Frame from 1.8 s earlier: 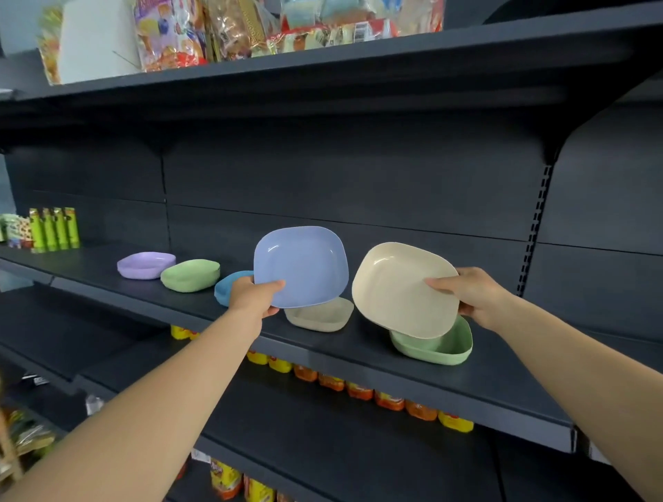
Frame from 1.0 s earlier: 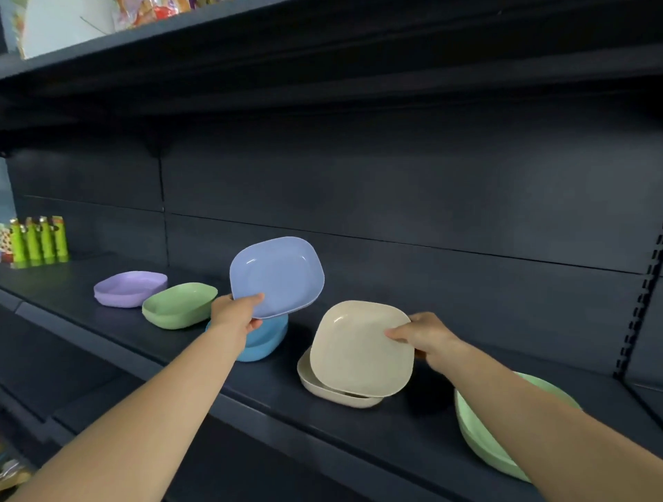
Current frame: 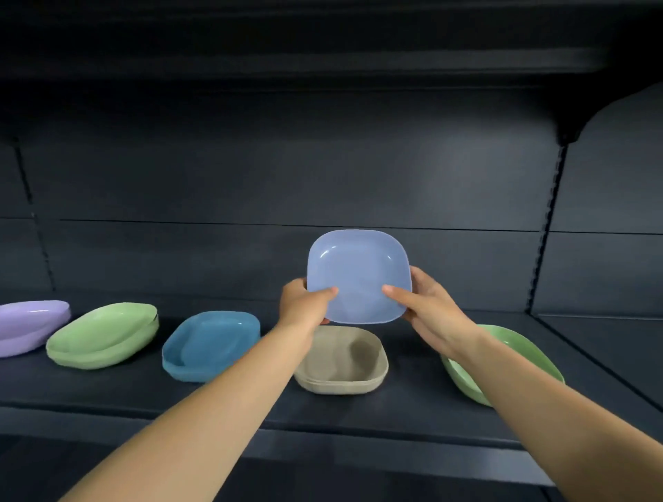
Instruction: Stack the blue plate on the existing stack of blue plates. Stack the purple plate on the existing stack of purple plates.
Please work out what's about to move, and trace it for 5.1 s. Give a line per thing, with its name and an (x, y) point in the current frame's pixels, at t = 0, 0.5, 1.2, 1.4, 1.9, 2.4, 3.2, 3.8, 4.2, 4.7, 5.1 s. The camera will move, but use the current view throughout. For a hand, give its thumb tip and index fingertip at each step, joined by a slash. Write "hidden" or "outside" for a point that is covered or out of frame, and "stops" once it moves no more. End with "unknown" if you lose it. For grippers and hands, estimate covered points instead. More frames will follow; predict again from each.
periwinkle blue square plate: (358, 276) (569, 307) (623, 373) (615, 375) stops
left hand: (333, 287)/(330, 283) (543, 324)/(530, 302) (618, 382)/(621, 349) (614, 373)/(592, 337) outside/(660, 312) outside outside outside outside outside outside
right hand: (380, 289)/(384, 268) (601, 292)/(597, 259) outside/(619, 348) (653, 377)/(634, 362) outside outside outside outside outside outside outside

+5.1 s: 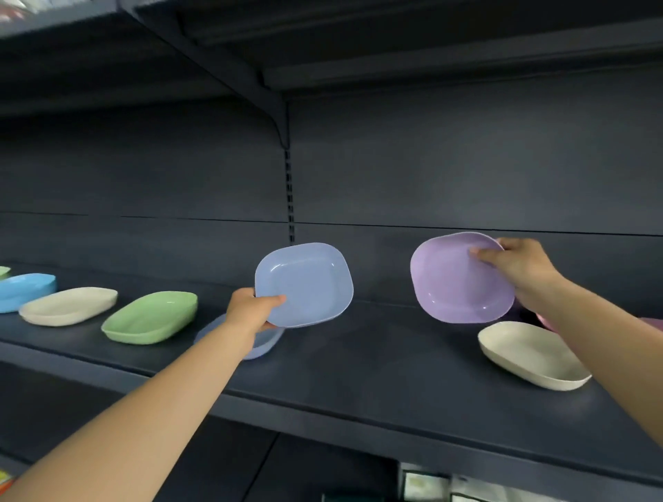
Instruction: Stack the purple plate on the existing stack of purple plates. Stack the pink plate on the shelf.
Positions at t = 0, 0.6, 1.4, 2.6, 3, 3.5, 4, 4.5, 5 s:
periwinkle blue square plate: (304, 285) (236, 319) (254, 336) (262, 325) stops
purple square plate: (462, 277) (313, 322) (317, 317) (37, 256) outside outside outside outside outside
left hand: (283, 298)/(278, 293) (216, 323)/(205, 322) (232, 332)/(229, 312) (21, 242)/(17, 224) outside outside outside outside outside
right hand: (472, 250)/(472, 252) (313, 315)/(322, 317) (317, 310)/(323, 311) (72, 240)/(70, 232) outside outside outside outside outside

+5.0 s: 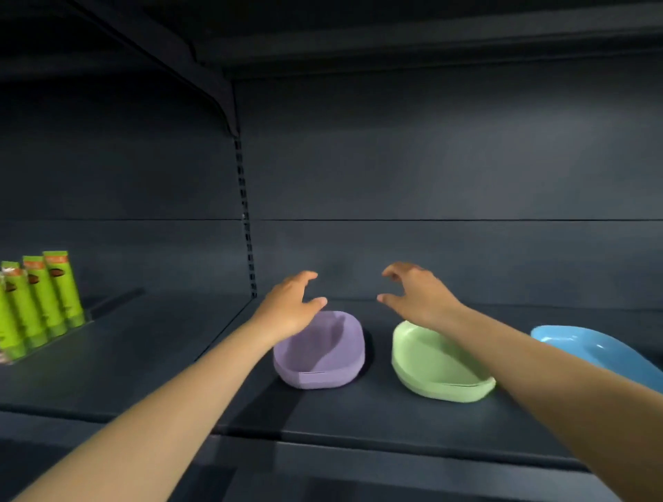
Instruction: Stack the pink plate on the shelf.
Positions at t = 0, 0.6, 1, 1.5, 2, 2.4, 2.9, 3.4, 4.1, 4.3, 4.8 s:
left hand: (324, 295)/(316, 270) outside/(625, 273) outside outside outside outside outside outside outside outside outside
right hand: (377, 294)/(383, 271) outside outside outside outside outside outside outside outside outside outside

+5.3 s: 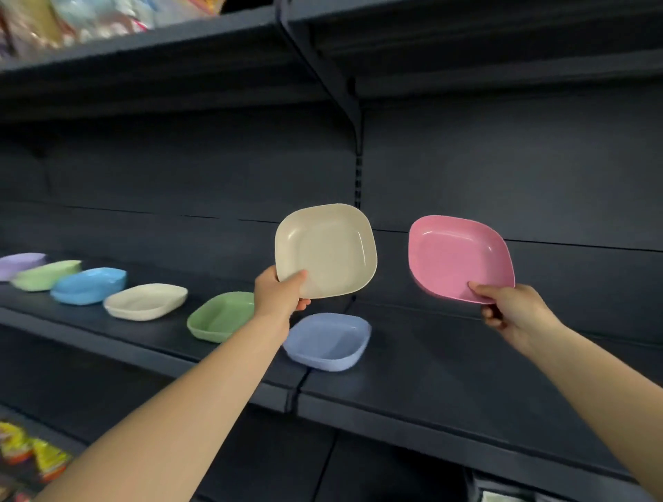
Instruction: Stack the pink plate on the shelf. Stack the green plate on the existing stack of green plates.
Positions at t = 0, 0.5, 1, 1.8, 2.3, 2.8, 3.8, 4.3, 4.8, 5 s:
beige square plate: (325, 250) (97, 266) (86, 248) (170, 305) (162, 303) (159, 298) stops
pink square plate: (460, 259) (222, 251) (189, 227) (202, 238) (186, 250) (146, 275) (438, 366) (437, 362) stops
left hand: (302, 271)/(299, 267) (64, 284)/(61, 281) (55, 264)/(55, 263) (123, 304)/(125, 299) (121, 283)/(122, 278) (125, 261)/(135, 265) (407, 349)/(396, 323) (405, 353)/(389, 322) (414, 338)/(418, 319) (490, 346)/(487, 325)
right hand: (466, 288)/(476, 291) (233, 279)/(241, 280) (192, 249)/(206, 250) (202, 257)/(212, 260) (187, 271)/(194, 272) (156, 295)/(164, 292) (461, 384)/(466, 356) (457, 378)/(465, 348) (481, 378)/(489, 352) (565, 394)/(575, 360)

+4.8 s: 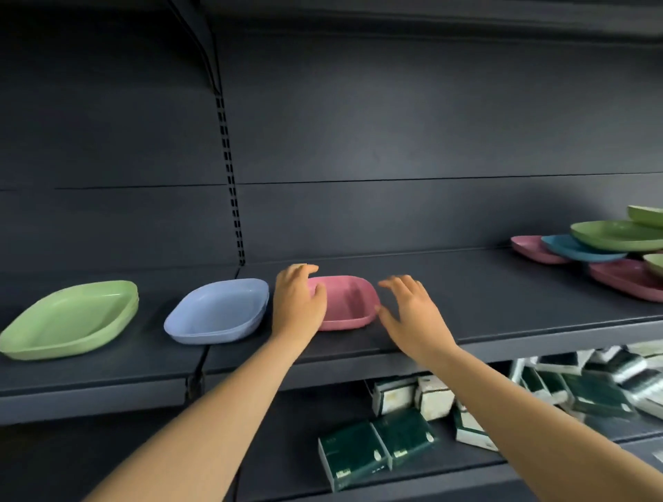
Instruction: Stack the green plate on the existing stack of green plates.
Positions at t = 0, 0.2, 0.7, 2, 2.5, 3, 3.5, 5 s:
green square plate: (617, 235) (617, 235) (617, 235) (599, 240) (587, 200) (497, 212) (278, 274) outside
green square plate: (646, 215) (646, 215) (646, 215) (662, 226) (640, 197) (535, 197) (358, 229) (85, 300)
left hand: (314, 283)/(314, 264) (379, 272)/(374, 255) (587, 237)/(561, 222) (583, 246)/(569, 241) (556, 214)/(557, 210) (455, 226)/(450, 220) (225, 289)/(220, 289) outside
right hand: (376, 301)/(379, 278) (436, 294)/(439, 266) outside/(653, 236) outside (657, 199)/(643, 199) (550, 192)/(538, 192) (379, 225)/(374, 223) (124, 286)/(118, 283)

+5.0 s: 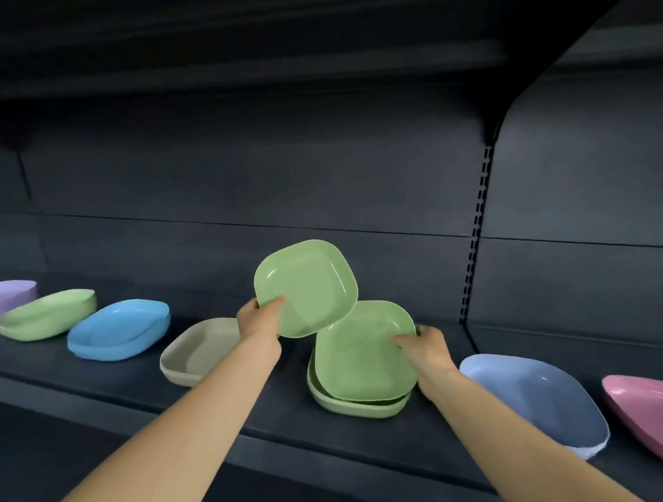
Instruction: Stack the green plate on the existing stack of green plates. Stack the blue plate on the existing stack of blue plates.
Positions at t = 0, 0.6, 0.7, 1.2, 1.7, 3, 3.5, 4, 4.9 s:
green square plate: (306, 288) (312, 300) (312, 302) (341, 331) (357, 349) (357, 369) (357, 369) hidden hidden
green square plate: (366, 351) (361, 368) (359, 368) (341, 395) (341, 395) hidden hidden hidden hidden
left hand: (285, 299)/(281, 295) (298, 311)/(295, 305) (300, 312)/(296, 305) (326, 324)/(325, 312) (340, 333)/(343, 326) (379, 320)/(378, 286) outside outside outside
right hand: (395, 341)/(395, 338) (384, 373)/(389, 340) (376, 362)/(389, 335) (378, 332)/(379, 310) (398, 331)/(382, 321) (433, 328)/(438, 310) outside unknown

